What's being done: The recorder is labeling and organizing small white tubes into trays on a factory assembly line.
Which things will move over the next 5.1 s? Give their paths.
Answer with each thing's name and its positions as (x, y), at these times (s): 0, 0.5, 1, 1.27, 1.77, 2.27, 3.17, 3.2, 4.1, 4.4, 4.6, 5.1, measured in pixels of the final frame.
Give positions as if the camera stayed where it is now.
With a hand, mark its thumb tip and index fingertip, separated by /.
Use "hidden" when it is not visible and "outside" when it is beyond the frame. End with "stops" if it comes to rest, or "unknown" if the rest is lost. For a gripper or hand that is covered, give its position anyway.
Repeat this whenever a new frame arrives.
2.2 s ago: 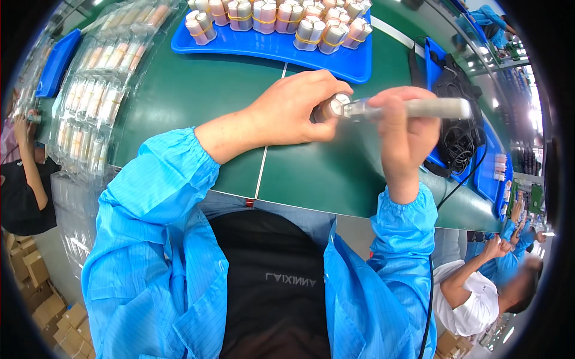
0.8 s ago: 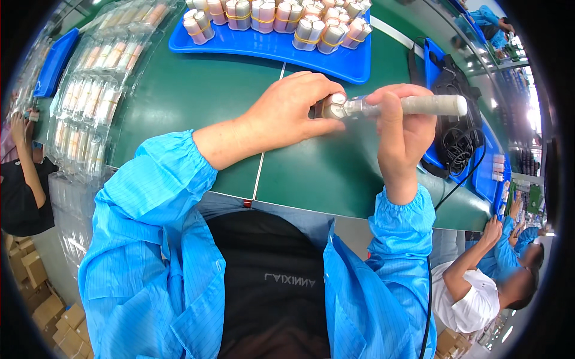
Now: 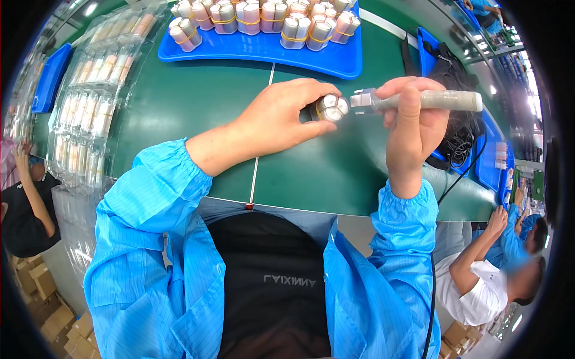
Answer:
white-handled metal press tool: (417, 101) (402, 100) (428, 95) (393, 86) (387, 87) (377, 94) (375, 92) (374, 93) (373, 107) (389, 95) (367, 89) (355, 80)
rubber-banded bundle of small tubes: (329, 108) (326, 108) (326, 94) (321, 85) (307, 77) (259, 61) (90, 171) stops
rubber-banded bundle of small tubes: (185, 34) (185, 34) (185, 34) (185, 34) (185, 34) (185, 34) (185, 34) (185, 34) (189, 19) (296, 71) (303, 93) (282, 73)
left hand: (330, 128)/(337, 95) (332, 127)/(341, 94) (328, 93)/(330, 77) (310, 62)/(327, 70) (288, 52)/(329, 63) (255, 62)/(257, 46) (87, 164)/(79, 167) (86, 164)/(79, 167) (209, 26)/(186, 7) (307, 91)/(298, 51) (312, 115)/(312, 77) (296, 92)/(290, 58)
right hand: (411, 87)/(406, 87) (378, 90)/(385, 87) (425, 80)/(416, 80) (376, 78)/(377, 78) (363, 81)/(368, 81) (362, 87)/(365, 88) (362, 85)/(365, 85) (360, 86)/(364, 86) (354, 99)/(358, 101) (360, 86)/(363, 88) (348, 87)/(359, 87) (335, 84)/(352, 82)

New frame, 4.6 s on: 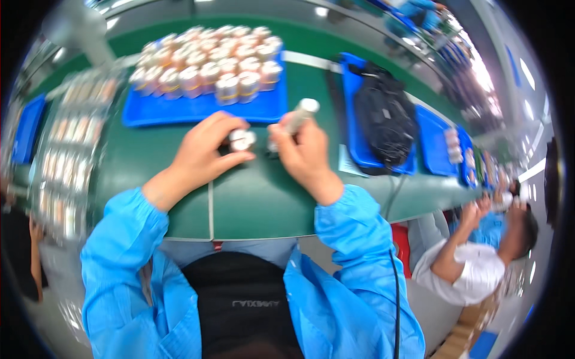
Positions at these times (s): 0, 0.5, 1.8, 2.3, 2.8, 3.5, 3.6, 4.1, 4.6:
white-handled metal press tool: (292, 125) (281, 120) (295, 122) (294, 123) (293, 120) (292, 119) (293, 120) (292, 118) (296, 120)
rubber-banded bundle of small tubes: (239, 141) (220, 127) hidden (230, 138) (225, 141) stops
left hand: (250, 158)/(244, 126) (234, 141)/(224, 114) unknown

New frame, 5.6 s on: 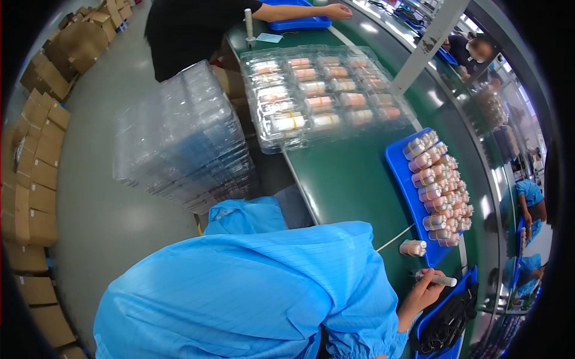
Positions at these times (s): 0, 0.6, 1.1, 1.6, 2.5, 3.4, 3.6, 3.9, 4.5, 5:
white-handled metal press tool: (435, 278) (429, 277) (429, 275) (429, 274) (437, 287) (433, 287) (446, 298) (443, 291) (438, 287) (439, 288)
rubber-banded bundle of small tubes: (413, 248) (413, 248) (413, 248) (409, 243) (403, 261) stops
left hand: (376, 358)/(373, 347) outside/(403, 356) (438, 302)/(442, 298) (400, 256)/(419, 239) (394, 271)/(416, 261) (395, 269)/(417, 261) (394, 268)/(417, 260) (394, 265)/(413, 254) (394, 267)/(414, 261) (394, 267)/(414, 260)
right hand: (431, 269)/(430, 271) (426, 268)/(427, 270) (421, 261)/(424, 265) (424, 266)/(427, 268) (433, 276)/(435, 276) (429, 273)/(432, 274) (451, 290)/(447, 287) (447, 285)/(443, 280) (436, 276)/(436, 276) (438, 278)/(437, 278)

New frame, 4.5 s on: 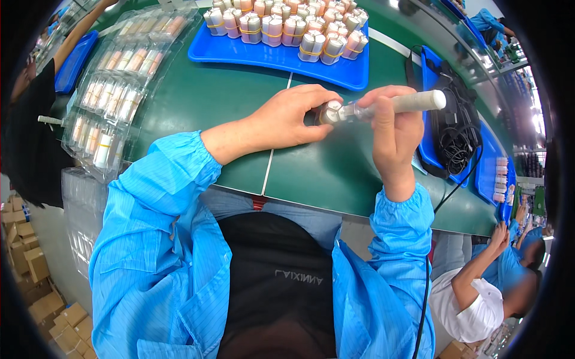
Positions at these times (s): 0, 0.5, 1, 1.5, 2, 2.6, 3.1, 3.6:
white-handled metal press tool: (394, 105) (397, 105) (389, 109) (403, 96) (396, 96) (399, 100) (399, 112) (391, 109)
rubber-banded bundle of small tubes: (328, 112) (328, 111) (329, 113) (329, 104) (322, 94) (317, 97) (328, 112) (328, 113)
left hand: (326, 127)/(341, 102) (326, 127)/(341, 101) (326, 127)/(339, 103) (326, 101)/(338, 86) (314, 76)/(333, 78) (319, 93)/(334, 86) (327, 131)/(338, 103) (326, 131)/(336, 105)
right hand: (374, 97)/(378, 95) (381, 95)/(382, 95) (366, 102)/(374, 100) (392, 86)/(390, 90) (382, 88)/(381, 91) (386, 90)/(384, 92) (390, 103)/(386, 100) (371, 100)/(376, 99)

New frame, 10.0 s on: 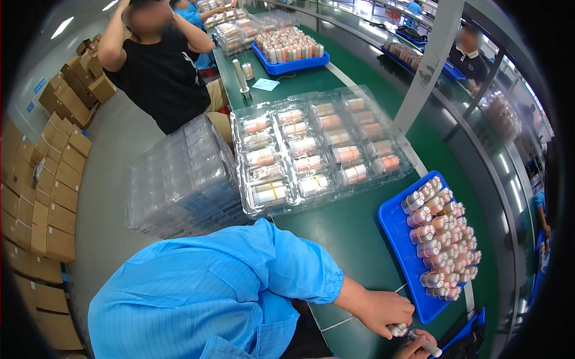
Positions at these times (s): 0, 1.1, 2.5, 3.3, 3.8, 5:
white-handled metal press tool: (425, 345) (415, 336) (426, 342) (414, 335) stops

